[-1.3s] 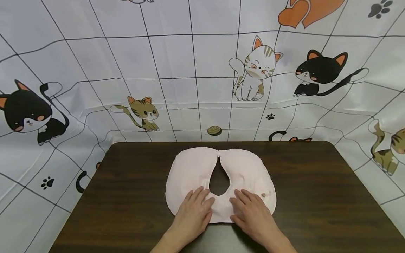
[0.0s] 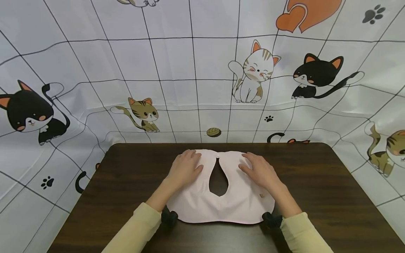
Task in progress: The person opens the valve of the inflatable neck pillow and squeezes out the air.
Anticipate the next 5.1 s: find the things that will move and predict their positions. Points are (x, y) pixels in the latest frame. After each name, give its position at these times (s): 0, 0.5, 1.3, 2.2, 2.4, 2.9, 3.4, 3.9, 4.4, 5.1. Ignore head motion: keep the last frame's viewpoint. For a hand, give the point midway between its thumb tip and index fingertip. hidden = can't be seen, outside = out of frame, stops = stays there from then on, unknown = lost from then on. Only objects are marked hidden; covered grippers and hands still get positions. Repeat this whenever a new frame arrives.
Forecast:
left hand: (199, 159) (198, 154) (200, 160) (200, 160) (201, 160) (201, 167) (201, 167) (197, 165) (198, 171) (198, 173)
right hand: (239, 160) (231, 158) (230, 162) (231, 162) (231, 162) (233, 166) (232, 169) (234, 167) (236, 173) (237, 175)

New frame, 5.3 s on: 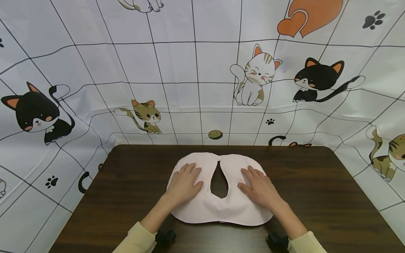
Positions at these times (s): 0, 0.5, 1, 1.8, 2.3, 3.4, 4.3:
left hand: (199, 175) (202, 182) (201, 185) (201, 186) (200, 193) (197, 194) (198, 204)
right hand: (238, 177) (239, 181) (238, 183) (240, 186) unknown

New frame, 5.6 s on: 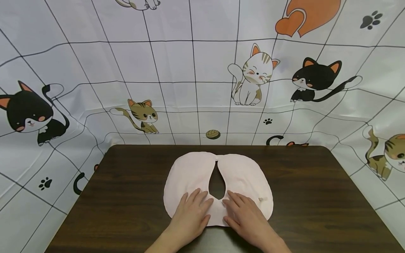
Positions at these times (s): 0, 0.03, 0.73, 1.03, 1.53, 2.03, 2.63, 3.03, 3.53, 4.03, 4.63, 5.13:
left hand: (208, 207) (208, 208) (207, 208) (205, 197) (202, 165) (206, 164) (206, 164) (204, 165) (201, 173) (201, 173) (201, 175) (200, 184)
right hand: (221, 208) (221, 209) (223, 210) (225, 197) (230, 168) (227, 163) (226, 165) (230, 165) (231, 172) (231, 173) (233, 175) (232, 182)

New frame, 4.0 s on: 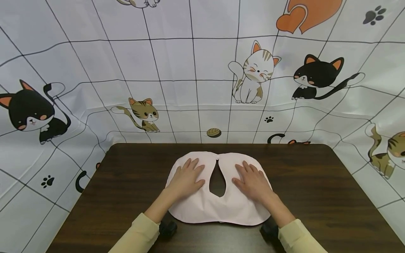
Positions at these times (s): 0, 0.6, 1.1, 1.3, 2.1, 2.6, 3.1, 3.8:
left hand: (202, 172) (202, 174) (201, 182) (201, 183) (199, 187) (200, 191) (201, 190) (203, 196)
right hand: (232, 172) (234, 174) (233, 180) (233, 180) (235, 185) (236, 187) (235, 188) (235, 195)

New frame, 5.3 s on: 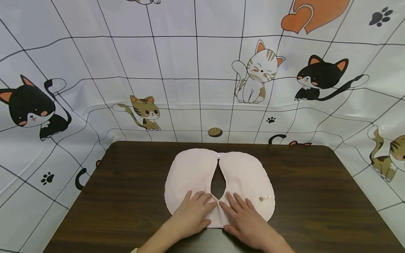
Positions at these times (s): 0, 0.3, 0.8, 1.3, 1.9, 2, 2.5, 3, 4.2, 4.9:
left hand: (211, 211) (212, 204) (211, 160) (211, 160) (210, 162) (209, 161) (205, 166) (205, 167) (200, 175) (201, 179)
right hand: (219, 213) (224, 196) (228, 162) (224, 165) (225, 165) (226, 165) (230, 171) unknown

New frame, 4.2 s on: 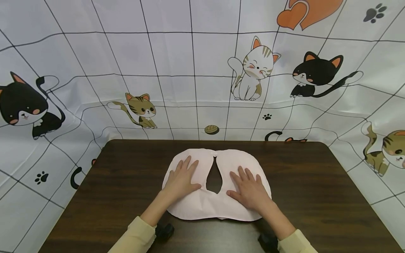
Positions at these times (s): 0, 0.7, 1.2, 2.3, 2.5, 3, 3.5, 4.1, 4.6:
left hand: (197, 172) (198, 176) (201, 189) (200, 194) (202, 194) (207, 206) (206, 210) (206, 207) (206, 162)
right hand: (227, 181) (229, 181) (227, 189) (230, 192) (226, 191) (221, 209) (224, 211) (223, 211) (222, 168)

